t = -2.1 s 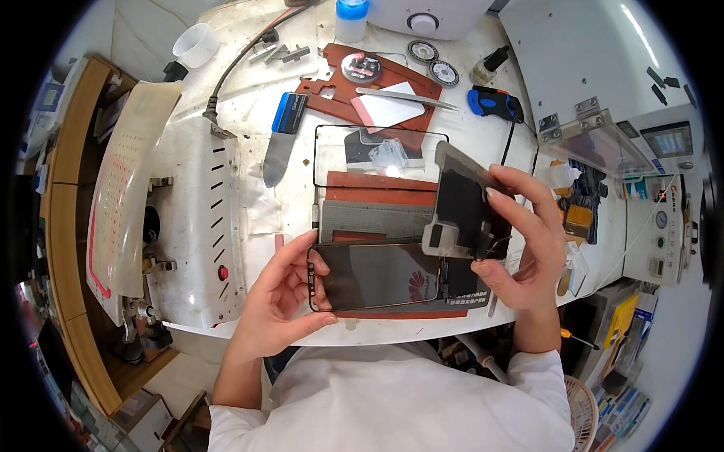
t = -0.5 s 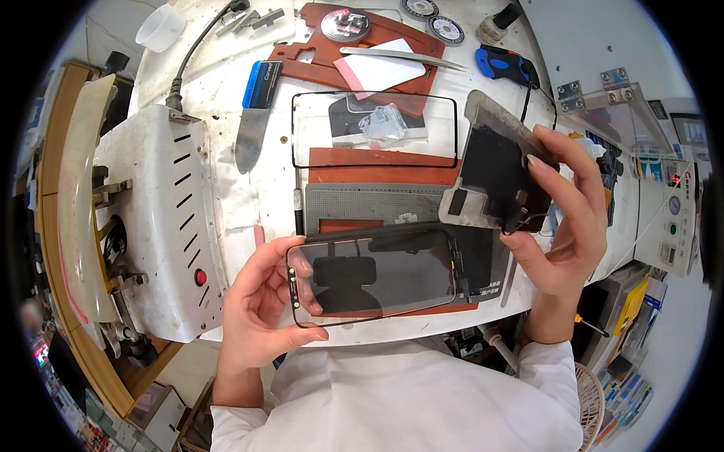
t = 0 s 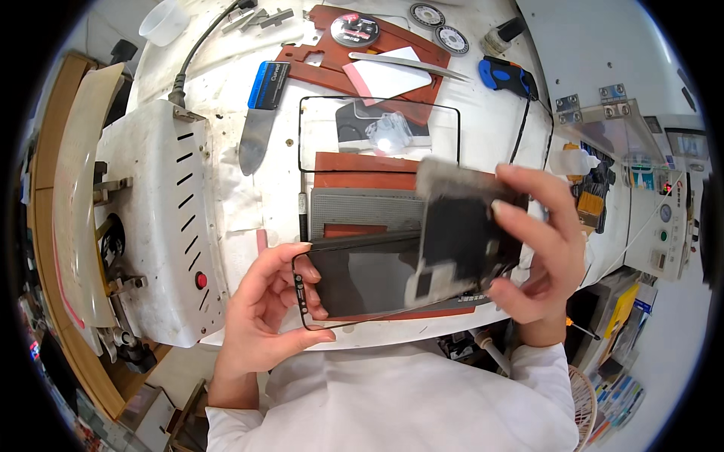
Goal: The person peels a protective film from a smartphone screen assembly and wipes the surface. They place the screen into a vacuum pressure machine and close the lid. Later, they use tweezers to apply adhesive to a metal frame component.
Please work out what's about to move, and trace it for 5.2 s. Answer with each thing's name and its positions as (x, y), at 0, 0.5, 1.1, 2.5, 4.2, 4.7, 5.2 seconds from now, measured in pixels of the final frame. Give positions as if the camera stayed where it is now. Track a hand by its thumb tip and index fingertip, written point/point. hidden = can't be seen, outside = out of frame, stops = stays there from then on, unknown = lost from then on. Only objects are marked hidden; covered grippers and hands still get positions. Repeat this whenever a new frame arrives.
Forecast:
phone display panel with flex cables: (466, 234) (388, 284) stops
left hand: (333, 342)/(306, 245) (339, 331)/(322, 241) (341, 327)/(325, 236) (348, 334)/(332, 238) unknown
right hand: (478, 281)/(492, 209) (416, 313)/(400, 269) stops

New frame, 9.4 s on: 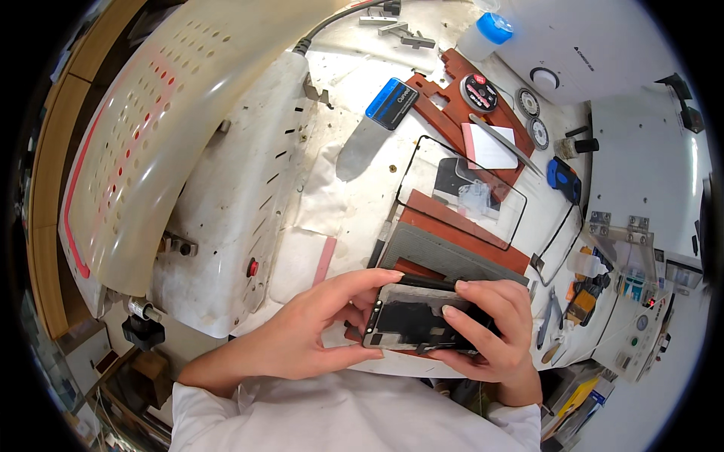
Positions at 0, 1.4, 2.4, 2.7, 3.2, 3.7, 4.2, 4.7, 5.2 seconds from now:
black-bordered front glass: (423, 319) (422, 318) (446, 339) (470, 353) (486, 350) (480, 354) (479, 360) (477, 371) (483, 378)
phone display panel with flex cables: (425, 320) (425, 319) (446, 339) (470, 353) (486, 350) (480, 354) (479, 360) (477, 371) (483, 378)
left hand: (376, 352)/(397, 273) (374, 357)/(389, 270) (402, 390)/(433, 278) (444, 410)/(509, 298) (458, 406)/(531, 316) (454, 404)/(529, 322) (448, 407)/(522, 332) (432, 411)/(506, 331) (408, 424)/(468, 302)
right hand: (436, 348)/(452, 312) (436, 347)/(451, 310) (451, 357)/(478, 332) (466, 373)/(507, 357) (479, 370)/(519, 356) (474, 372)/(515, 356) (463, 380)/(517, 363) (469, 411)/(534, 366) (491, 423)/(572, 366)

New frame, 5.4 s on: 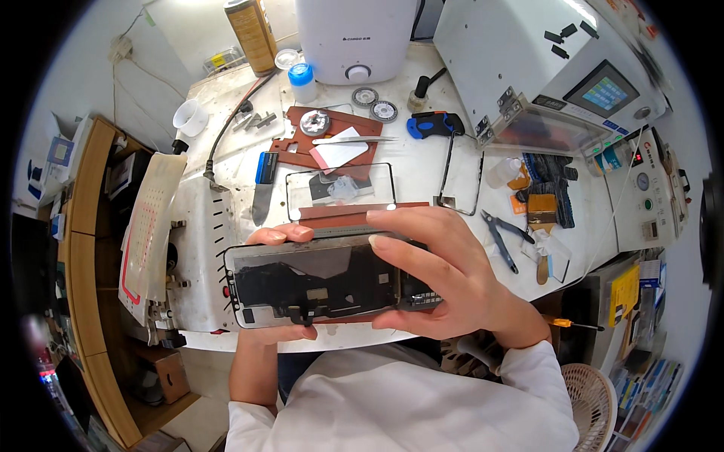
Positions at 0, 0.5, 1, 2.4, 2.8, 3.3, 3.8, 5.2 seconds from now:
black-bordered front glass: (317, 281) (315, 281) (313, 281) (312, 318) (311, 314) (313, 295) (317, 289) (317, 280)
phone display panel with flex cables: (317, 281) (315, 281) (313, 281) (312, 318) (311, 314) (313, 295) (317, 289) (317, 280)
left hand: (317, 348)/(276, 240) (321, 350)/(280, 236) (319, 353)/(276, 235) (331, 365)/(276, 291) (331, 362)/(274, 285) (326, 366)/(272, 259) (324, 369)/(274, 243) (315, 359)/(269, 229)
right hand: (385, 321)/(375, 241) (387, 308)/(371, 243) (379, 307)/(375, 238) (388, 320)/(382, 289) (385, 317)/(380, 281) (390, 313)/(379, 254) (391, 313)/(383, 241) (393, 325)/(382, 232)

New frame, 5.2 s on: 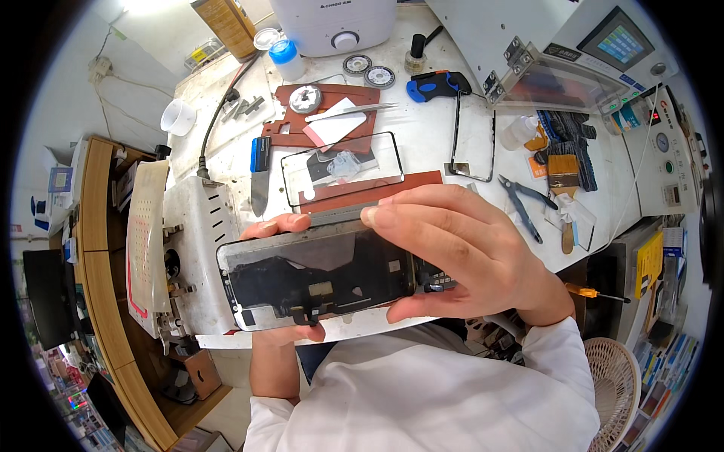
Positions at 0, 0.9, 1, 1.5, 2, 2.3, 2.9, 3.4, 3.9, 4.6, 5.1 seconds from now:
black-bordered front glass: (315, 277) (319, 273) (320, 273) (321, 274) (325, 273) (328, 270) (322, 280) (330, 299) (328, 298) (381, 336) (414, 334)
phone display panel with flex cables: (315, 277) (319, 273) (320, 273) (321, 274) (325, 273) (328, 270) (322, 280) (330, 299) (328, 298) (381, 336) (414, 334)
left hand: (325, 358)/(260, 224) (334, 351)/(276, 224) (333, 350)/(278, 223) (335, 358)/(279, 227) (333, 356)/(276, 213) (332, 353)/(263, 200) (326, 341)/(245, 205) (346, 355)/(242, 247) (347, 351)/(245, 247) (338, 389)/(379, 266) (374, 337)/(350, 251)
right hand: (403, 323)/(381, 217) (394, 376)/(346, 276) (393, 376)/(344, 279) (390, 373)/(342, 278) (391, 373)/(343, 276) (407, 382)/(354, 266) (398, 319)/(378, 241) (391, 318)/(418, 245) (386, 323)/(432, 250) (433, 277)/(349, 341) (430, 380)/(411, 293)

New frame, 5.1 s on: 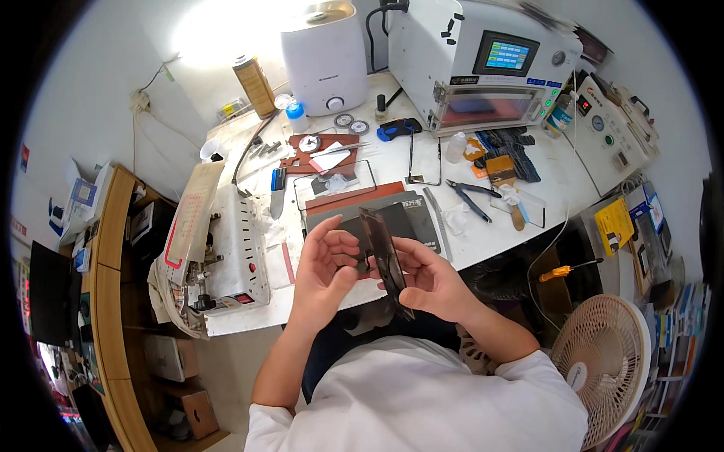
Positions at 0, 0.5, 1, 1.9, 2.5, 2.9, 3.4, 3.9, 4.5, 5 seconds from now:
black-bordered front glass: (385, 262) (388, 262) (399, 254) (498, 244) (529, 241) (554, 242) (554, 264) (561, 276) (551, 260) (548, 256)
phone display panel with flex cables: (385, 262) (388, 262) (399, 254) (498, 244) (529, 241) (554, 242) (554, 264) (561, 276) (551, 260) (548, 256)
small clear plastic bottle: (456, 148) (456, 148) (456, 148) (456, 148) (379, 138) (396, 142) (396, 142) (396, 142) (396, 142) hidden
dark knit work glove: (509, 151) (509, 151) (509, 151) (509, 151) (509, 151) (509, 151) (514, 162) (513, 169) (464, 86) hidden
left hand: (356, 266)/(339, 218) (360, 266)/(339, 220) (353, 260)/(345, 224) (409, 186)/(394, 159) (388, 147)/(376, 124) (480, 174)/(473, 141) (499, 158)/(496, 132) (522, 155)/(517, 146) (441, 77)/(442, 70) (425, 115)/(423, 106)
right hand: (401, 295)/(381, 240) (412, 291)/(382, 243) (442, 256)/(379, 252) (517, 266)/(483, 234) (546, 267)/(522, 229) (564, 267)/(546, 230) (563, 286)/(549, 251) (570, 298)/(556, 261) (560, 288)/(545, 249) (554, 282)/(543, 243)

